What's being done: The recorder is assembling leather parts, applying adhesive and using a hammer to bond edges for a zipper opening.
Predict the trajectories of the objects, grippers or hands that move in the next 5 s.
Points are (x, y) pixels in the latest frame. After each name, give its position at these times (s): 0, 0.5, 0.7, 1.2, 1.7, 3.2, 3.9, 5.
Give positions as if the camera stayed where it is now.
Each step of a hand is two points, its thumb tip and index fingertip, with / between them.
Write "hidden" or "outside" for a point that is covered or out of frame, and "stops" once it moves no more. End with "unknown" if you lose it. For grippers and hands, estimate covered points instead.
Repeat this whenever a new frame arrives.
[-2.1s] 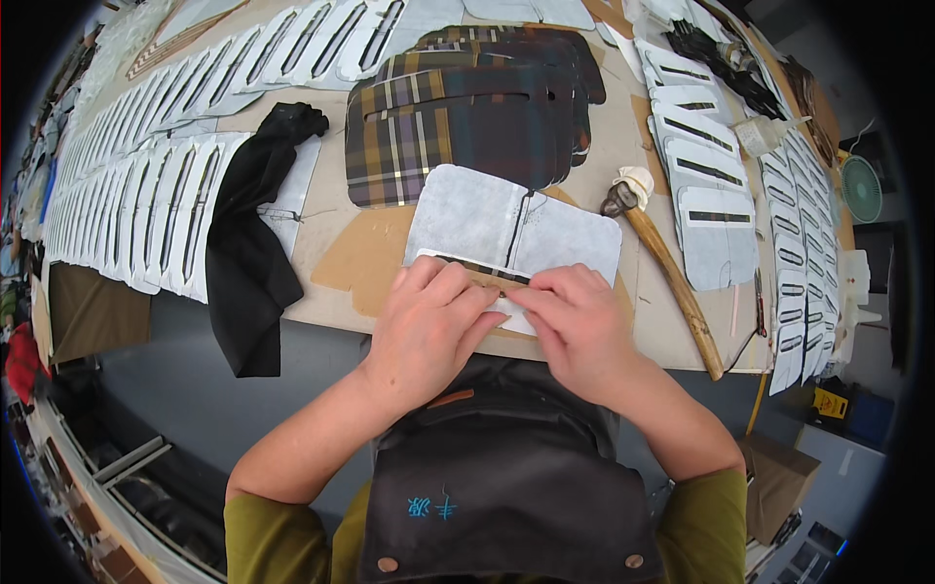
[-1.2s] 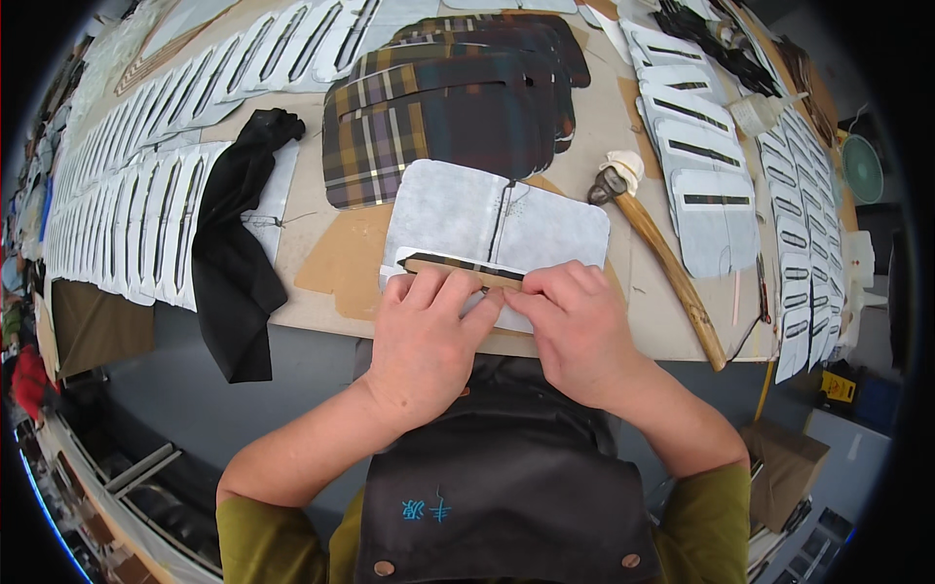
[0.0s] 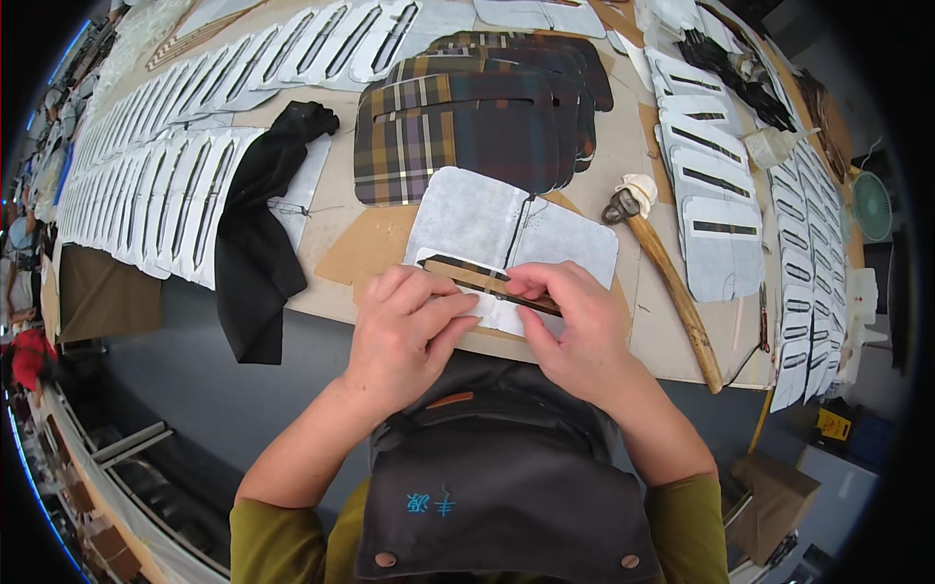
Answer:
plaid slotted panel with white backing: (510, 255) (514, 252) (510, 258) (509, 257) (510, 258) (511, 259) (506, 259) (506, 301)
wooden-handled hammer with cloth-wrapped head: (668, 274) (668, 274) (668, 274) (669, 264) (595, 311) (565, 295) (588, 256) (675, 263)
left hand: (463, 322)/(470, 308) (475, 323)/(484, 305) (465, 322)/(473, 304) (431, 297)/(435, 277) (432, 291)/(434, 278) (425, 296)/(423, 268) (422, 303)/(419, 284) (421, 340)/(433, 330)
right hand: (526, 317)/(518, 280) (528, 319)/(500, 300) (583, 287)/(584, 256) (658, 291)/(651, 296) (572, 337)/(600, 346) (561, 316)/(586, 323) (578, 281)/(590, 284) (566, 381)/(562, 330)

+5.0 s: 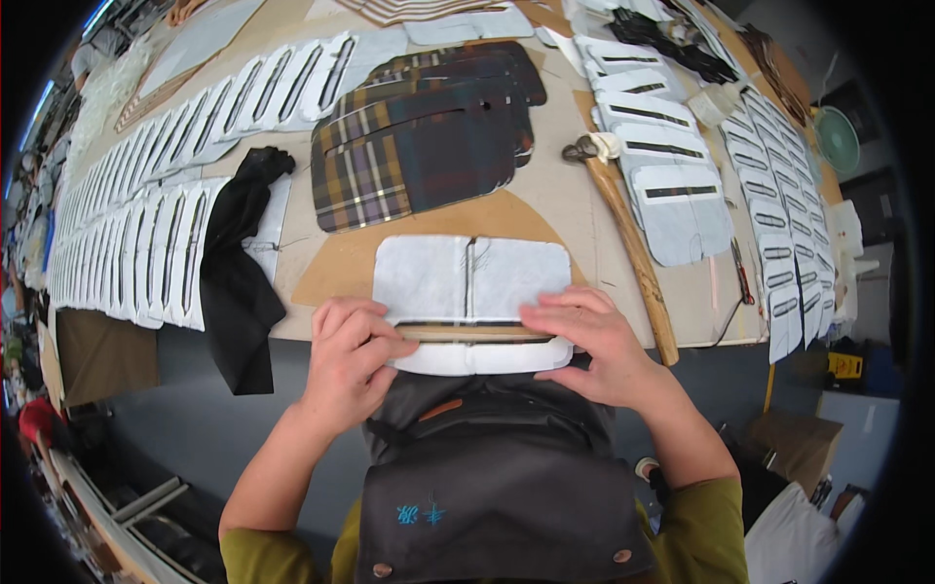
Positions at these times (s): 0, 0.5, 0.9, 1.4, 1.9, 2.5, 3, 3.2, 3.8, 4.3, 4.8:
left hand: (398, 354)/(406, 341) (391, 242)/(403, 247) (380, 245)/(396, 247) (369, 244)/(386, 249) stops
right hand: (544, 371)/(528, 322) (552, 248)/(549, 240) (565, 244)/(558, 227) (534, 287)/(544, 238) (555, 287)/(548, 228) (552, 280)/(545, 235) (549, 281)/(545, 238) (555, 285)/(544, 237) (557, 282)/(550, 236) (556, 279)/(546, 237) (550, 277)/(549, 239)

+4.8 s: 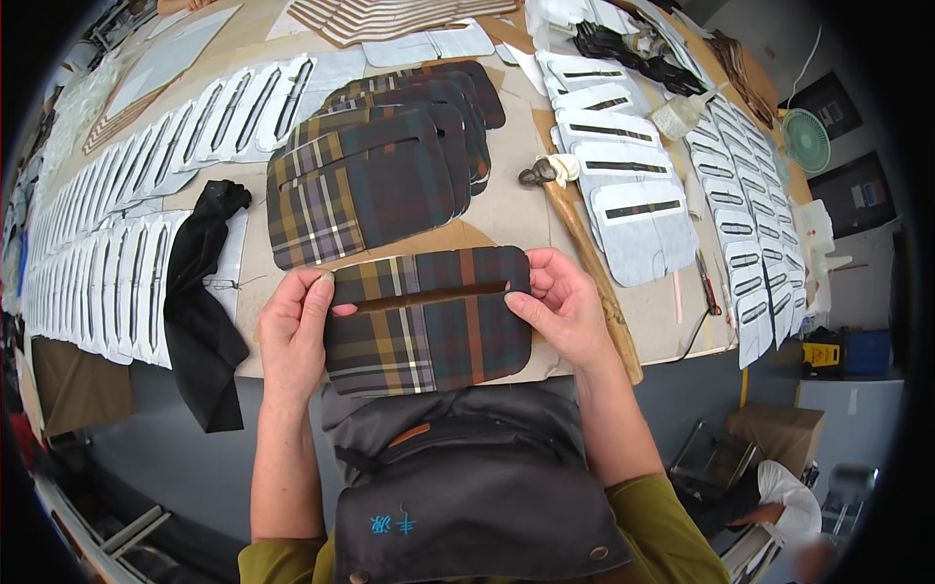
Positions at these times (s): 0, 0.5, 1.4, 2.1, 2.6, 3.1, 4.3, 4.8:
plaid slotted panel with white backing: (427, 321) (431, 316) (421, 309) (422, 316) (423, 310) (406, 328) (362, 183) (362, 183)
left hand: (325, 277)/(340, 280) (329, 265)/(359, 264) (337, 289)/(331, 262) (488, 306)/(490, 301) (468, 308)/(466, 307) (370, 270)/(365, 238) (391, 252)/(392, 243) (443, 312)/(435, 334)
right hand: (508, 301)/(506, 263) (519, 288)/(519, 247) (518, 291)/(508, 247) (508, 286)/(502, 241) (504, 282)/(501, 241) (466, 301)/(472, 292) (572, 274)/(579, 239) (609, 267)/(611, 231)

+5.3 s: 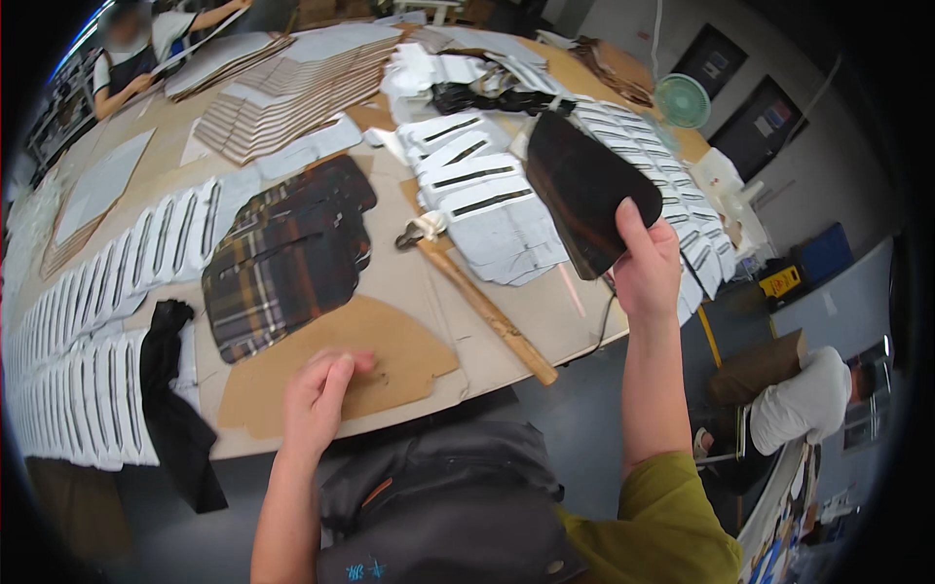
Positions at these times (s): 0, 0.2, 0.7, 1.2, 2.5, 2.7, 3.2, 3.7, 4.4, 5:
plaid slotted panel with white backing: (592, 193) (365, 356) (357, 385) (351, 387) (368, 390) (366, 387) (371, 380) (359, 392) (349, 385) (345, 390)
left hand: (350, 359)/(366, 363) (311, 335)/(332, 307) (326, 401)/(322, 369) (382, 403)/(381, 385) (331, 360)/(322, 335) (328, 358)/(318, 334) (319, 362)/(311, 334) (384, 396)/(377, 387) (406, 395)/(406, 383) (403, 389)/(396, 380)
right hand: (626, 203)/(599, 185) (415, 406)/(377, 359) (367, 354)/(356, 339) (356, 357)/(367, 350) (353, 365)/(353, 358) (349, 360)/(350, 352) (463, 269)/(477, 262) (381, 354)/(377, 332) (379, 337)/(374, 320) (436, 358)/(423, 369)

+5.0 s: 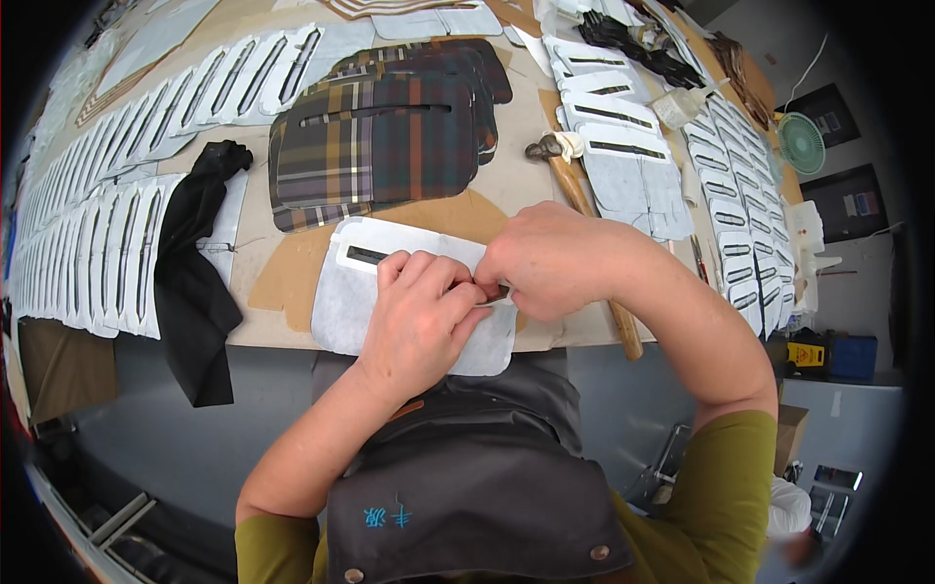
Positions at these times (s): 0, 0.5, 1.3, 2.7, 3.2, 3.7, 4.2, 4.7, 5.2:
plaid slotted panel with white backing: (416, 296) (422, 297) (421, 301) (431, 304) (439, 300) (450, 303) (445, 307) (444, 308) (431, 297)
left hand: (482, 313)/(480, 301) (483, 308)/(485, 292) (473, 310)/(475, 292) (379, 319)/(377, 269) (380, 306)/(356, 242) (386, 273)/(394, 238) (362, 279)/(391, 292) (355, 286)/(375, 292) (334, 284)/(353, 244)
right hand: (532, 291)/(510, 297) (538, 290)/(524, 294) (526, 309)/(494, 287) (462, 305)/(456, 279) (423, 302)/(426, 295) (428, 295)/(437, 288) (420, 300)/(423, 291) (419, 297)/(427, 288) (420, 274)/(430, 271)

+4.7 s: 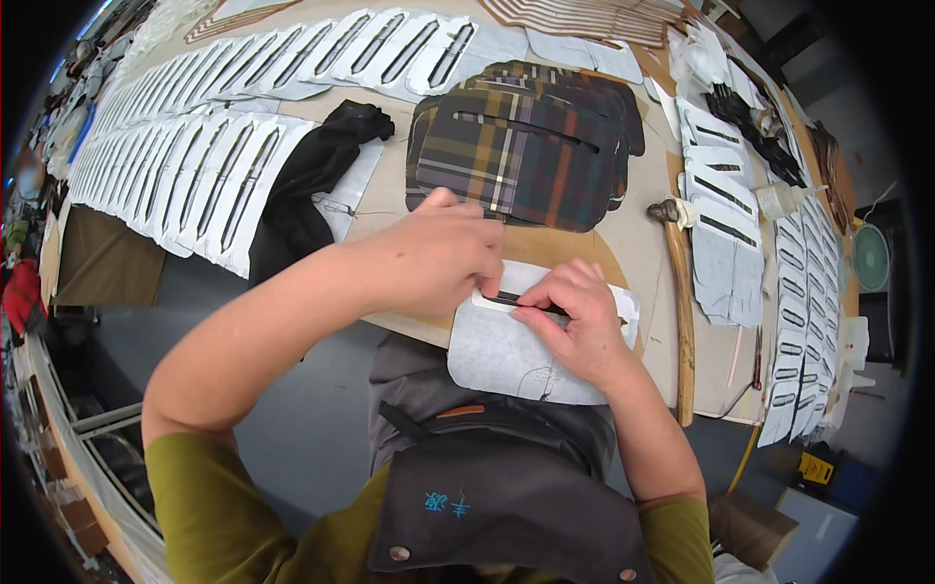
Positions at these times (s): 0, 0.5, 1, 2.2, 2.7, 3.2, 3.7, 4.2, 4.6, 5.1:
plaid slotted panel with white backing: (541, 331) (531, 318) (540, 319) (523, 321) stops
left hand: (464, 286)/(481, 298) (455, 280)/(486, 250) (500, 300)/(505, 277) (530, 338)/(535, 311) (532, 339)/(542, 310) (532, 337)/(543, 311) (524, 335)/(546, 316) (523, 336)/(546, 315) (521, 346)/(530, 321) (474, 312)/(479, 284)
right hand: (519, 314)/(530, 309) (528, 293)/(538, 294) (533, 302)/(512, 285) (565, 337)/(560, 318) (573, 339)/(562, 323) (589, 358)/(575, 339) (608, 367)/(592, 347) (616, 374)/(600, 352) (567, 335)/(550, 304) (571, 334)/(543, 304)

